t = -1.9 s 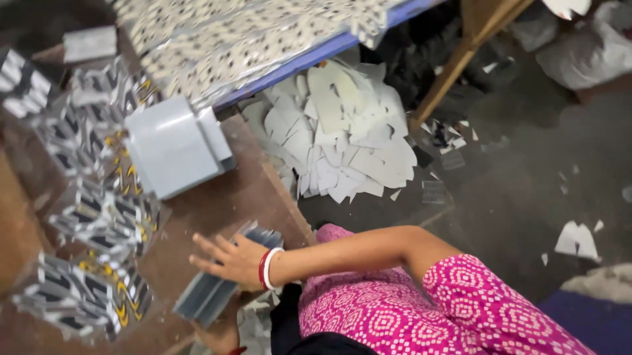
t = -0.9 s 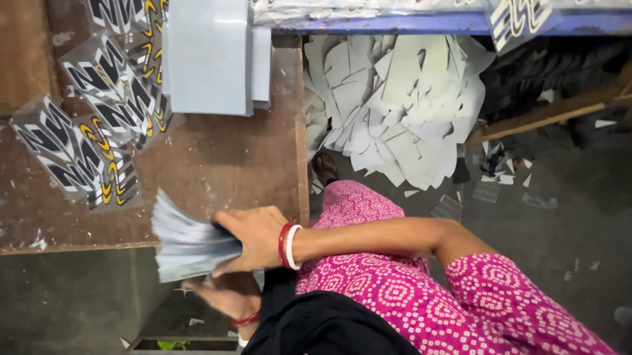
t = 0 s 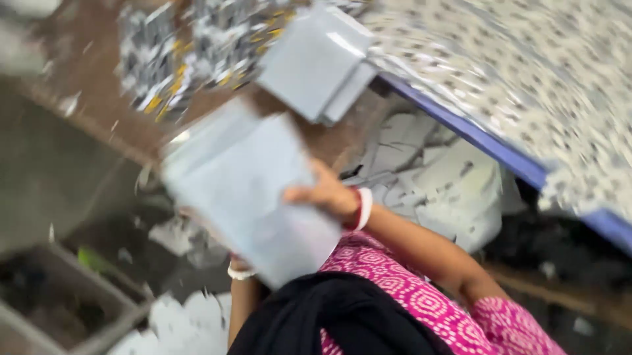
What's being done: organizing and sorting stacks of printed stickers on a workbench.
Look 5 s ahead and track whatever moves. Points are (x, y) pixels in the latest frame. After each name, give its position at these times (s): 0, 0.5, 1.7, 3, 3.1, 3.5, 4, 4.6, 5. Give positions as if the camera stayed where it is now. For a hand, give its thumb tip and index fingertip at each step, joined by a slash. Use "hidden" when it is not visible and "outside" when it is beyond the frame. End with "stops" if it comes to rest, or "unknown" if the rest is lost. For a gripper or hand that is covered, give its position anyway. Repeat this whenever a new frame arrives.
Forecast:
stack of clear plastic sheets: (252, 192) (289, 185) (244, 173) (292, 223) (292, 224) (276, 215) (281, 208) (275, 213) (268, 230)
left hand: (217, 199)/(245, 163) (267, 198)/(258, 182) (281, 203)/(265, 193) (283, 226)/(280, 218) (284, 226)/(277, 218) (288, 215)/(259, 223) (297, 225)/(276, 224) (278, 214)/(262, 214) (263, 235)/(258, 219)
right hand: (289, 197)/(273, 169) (294, 167)/(291, 164) (252, 202)/(239, 163) (277, 214)/(292, 194) (278, 217)/(287, 198) (294, 211)/(288, 185) (281, 261)/(265, 216) (281, 223)/(277, 181) (278, 197)/(267, 177)

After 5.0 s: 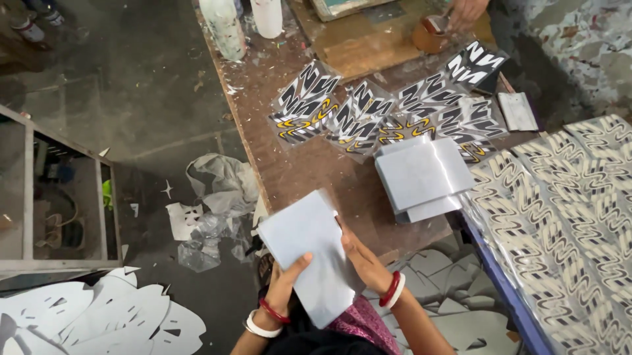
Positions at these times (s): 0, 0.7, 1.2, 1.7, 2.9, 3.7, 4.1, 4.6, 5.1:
stack of clear plastic sheets: (311, 256) (351, 267) (338, 249) (335, 239) (354, 251) (419, 264) (495, 266) (504, 231) (503, 228)
left hand: (308, 257)/(305, 242) (321, 272)/(335, 258) (331, 266)/(332, 247) (326, 273)/(327, 268) (334, 252)/(337, 238) (413, 266)/(404, 239) (465, 278)/(457, 243) (493, 248)/(473, 240) (485, 249)/(472, 238)
right hand: (345, 240)/(339, 219) (405, 222)/(349, 221) (341, 256)/(363, 209) (328, 255)/(333, 208) (358, 247)/(378, 221) (436, 271)/(442, 261) (516, 271)/(522, 263) (527, 222)/(530, 228) (521, 222)/(531, 233)

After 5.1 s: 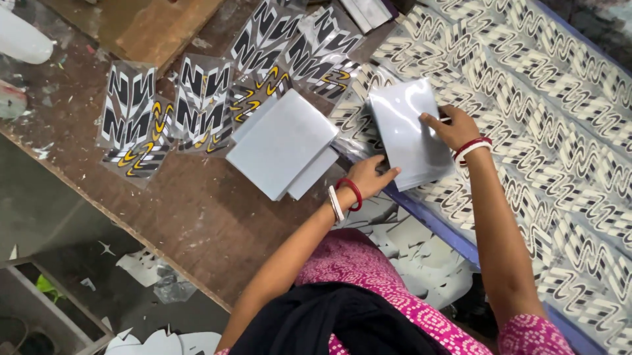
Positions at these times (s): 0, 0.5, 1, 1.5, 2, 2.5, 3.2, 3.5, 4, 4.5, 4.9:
stack of clear plastic sheets: (410, 133) (412, 129) (413, 121) (410, 133) (235, 244) (197, 250) (212, 244) (209, 249) (212, 249) (209, 248) (204, 253)
clear plastic sheet: hidden hidden hidden hidden hidden hidden (202, 237) (196, 254) (205, 195) stops
clear plastic sheet: hidden hidden hidden hidden hidden hidden hidden hidden hidden (205, 199) (231, 198)
left hand: (400, 170)/(387, 161) (396, 156)/(387, 134) (392, 157)/(388, 141) (384, 172)/(374, 155) (238, 261)/(246, 244) (205, 252)/(213, 241) (182, 263)/(207, 238) (197, 262)/(208, 246) (211, 262)/(213, 251) (201, 262)/(206, 250) (207, 261)/(207, 254)
right hand: (422, 118)/(439, 117) (427, 116)/(444, 127) (422, 115)/(453, 105) (425, 134)/(445, 114) (252, 234)/(258, 205) (207, 259)/(190, 254) (221, 240)/(221, 240) (206, 235)/(205, 243) (225, 224)/(230, 208) (233, 189)/(229, 180) (217, 254)/(216, 229)

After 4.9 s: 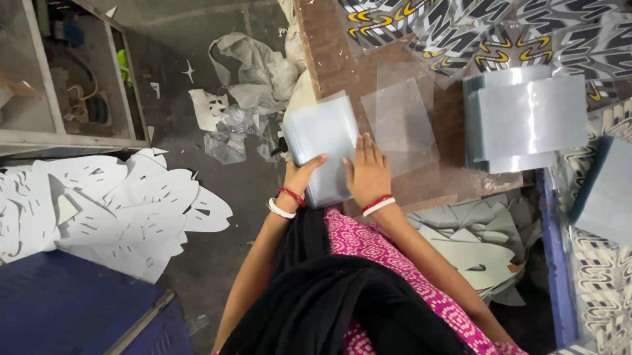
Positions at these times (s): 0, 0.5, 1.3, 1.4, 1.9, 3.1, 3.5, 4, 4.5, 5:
clear plastic sheet: hidden hidden (391, 105) (402, 119) (402, 119) hidden hidden hidden hidden hidden
left hand: (324, 158)/(318, 150) (320, 159)/(315, 152) (321, 159)/(314, 150) (321, 161)/(317, 151) (322, 164)/(312, 156) (313, 160)/(307, 153) (310, 162)/(305, 152) (316, 162)/(307, 153) (315, 164)/(305, 153) (320, 158)/(312, 151)
right hand: (345, 161)/(360, 141) (428, 130)/(433, 119) (419, 131)/(422, 114) (422, 132)/(427, 115) (376, 148)/(371, 137) (381, 141)/(388, 126) (396, 131)/(399, 122) (345, 166)/(350, 144) (428, 132)/(432, 113) (351, 158)/(355, 139)

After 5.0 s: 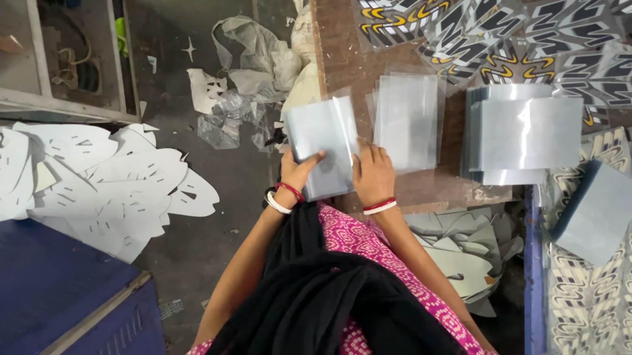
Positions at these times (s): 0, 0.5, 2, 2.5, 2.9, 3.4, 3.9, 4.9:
left hand: (322, 153)/(314, 145) (321, 149)/(311, 139) (314, 146)/(306, 137) (307, 143)/(306, 136) (310, 142)/(305, 133) (316, 145)/(306, 134) (307, 144)/(299, 132) (306, 145)/(303, 139)
right hand: (354, 157)/(360, 138) (354, 163)/(354, 134) (344, 156)/(355, 134) (413, 147)/(432, 126) (357, 156)/(357, 146) (364, 141)/(374, 130) (385, 140)/(388, 127) (348, 157)/(349, 136)

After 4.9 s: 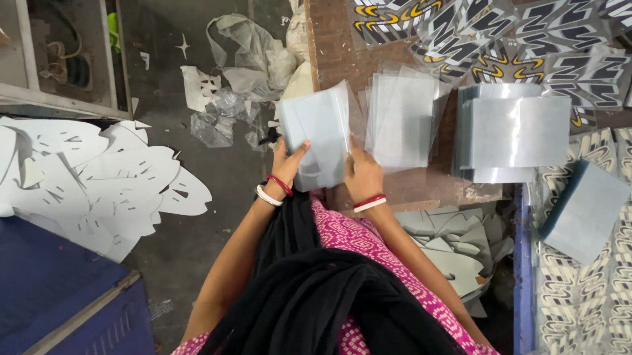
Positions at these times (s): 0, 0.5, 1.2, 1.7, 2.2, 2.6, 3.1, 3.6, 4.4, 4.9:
clear plastic sheet: hidden hidden (364, 122) (472, 117) (394, 137) (380, 145) (403, 126) (403, 126) hidden hidden
right hand: (349, 155)/(350, 133) (429, 128)/(433, 111) (384, 138)/(388, 133) (468, 127)/(478, 125) (427, 147)/(432, 141) (412, 152)/(418, 144) (341, 164)/(358, 145) (333, 183)/(339, 147) (363, 161)/(375, 141) (377, 156)/(374, 140)

